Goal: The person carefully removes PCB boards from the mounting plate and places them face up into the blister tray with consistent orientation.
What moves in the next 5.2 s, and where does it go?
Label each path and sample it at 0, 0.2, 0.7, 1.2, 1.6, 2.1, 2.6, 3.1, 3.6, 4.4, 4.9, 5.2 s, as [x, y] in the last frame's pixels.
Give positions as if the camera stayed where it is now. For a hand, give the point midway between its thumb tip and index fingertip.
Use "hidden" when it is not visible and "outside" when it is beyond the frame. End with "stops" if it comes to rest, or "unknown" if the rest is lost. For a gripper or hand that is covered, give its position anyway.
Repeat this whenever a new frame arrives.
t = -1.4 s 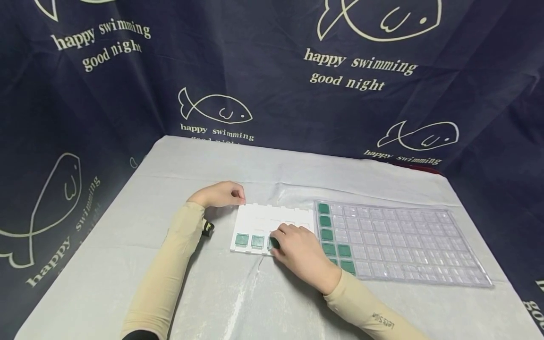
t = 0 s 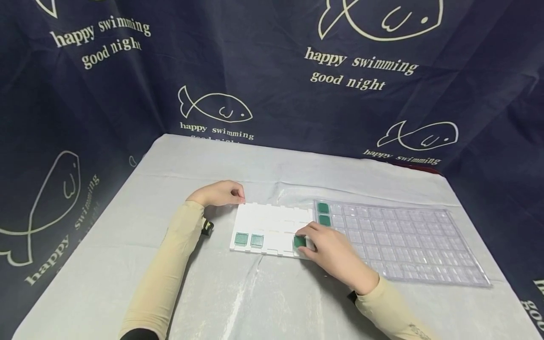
small green square PCB: [299, 242] [306, 244] [324, 242] [334, 240] [337, 240] [339, 241] [339, 243] [341, 245] [341, 241] [342, 236] stops
right hand: [304, 244] [309, 246] [328, 242] [339, 240] [341, 240] [343, 241] [343, 245] [344, 246] [344, 244] [346, 238] stops

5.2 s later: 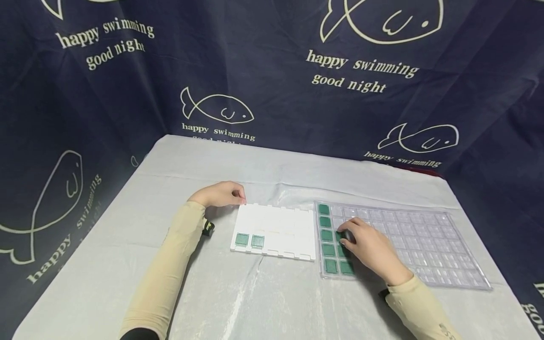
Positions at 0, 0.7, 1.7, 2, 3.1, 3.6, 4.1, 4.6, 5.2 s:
small green square PCB: [258, 242] [258, 242] [258, 242] [258, 242] [260, 240] [264, 236] [282, 220] [323, 206] [337, 212]
right hand: [345, 238] [340, 236] [275, 243] [267, 243] [264, 243] [268, 238] [286, 224] [327, 209] [339, 215]

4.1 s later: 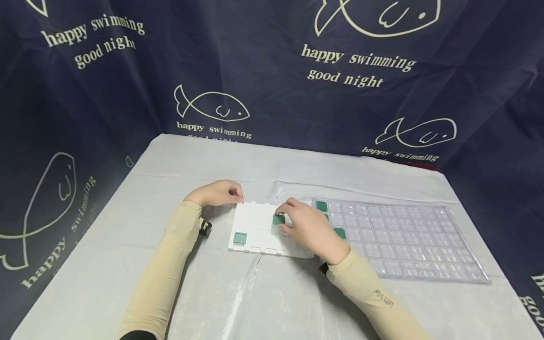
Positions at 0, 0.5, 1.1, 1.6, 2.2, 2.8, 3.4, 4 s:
small green square PCB: [279, 219] [321, 204] [335, 210] [336, 206] [334, 207] [336, 207] [335, 208] hidden
right hand: [283, 222] [325, 207] [337, 213] [338, 209] [339, 210] [341, 210] [340, 211] [318, 211]

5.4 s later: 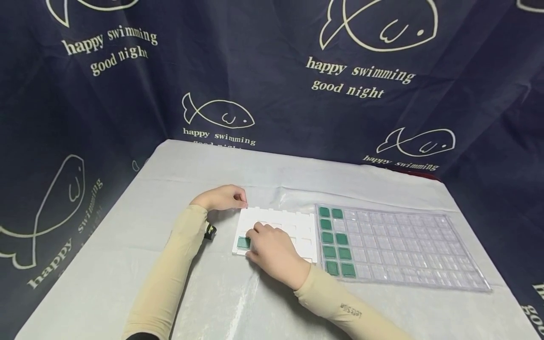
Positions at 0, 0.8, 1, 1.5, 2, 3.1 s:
small green square PCB: [244, 243] [244, 243] [244, 243] [243, 243] [244, 242] [317, 230]
right hand: [254, 248] [249, 245] [250, 245] [251, 245] [252, 245] [318, 231]

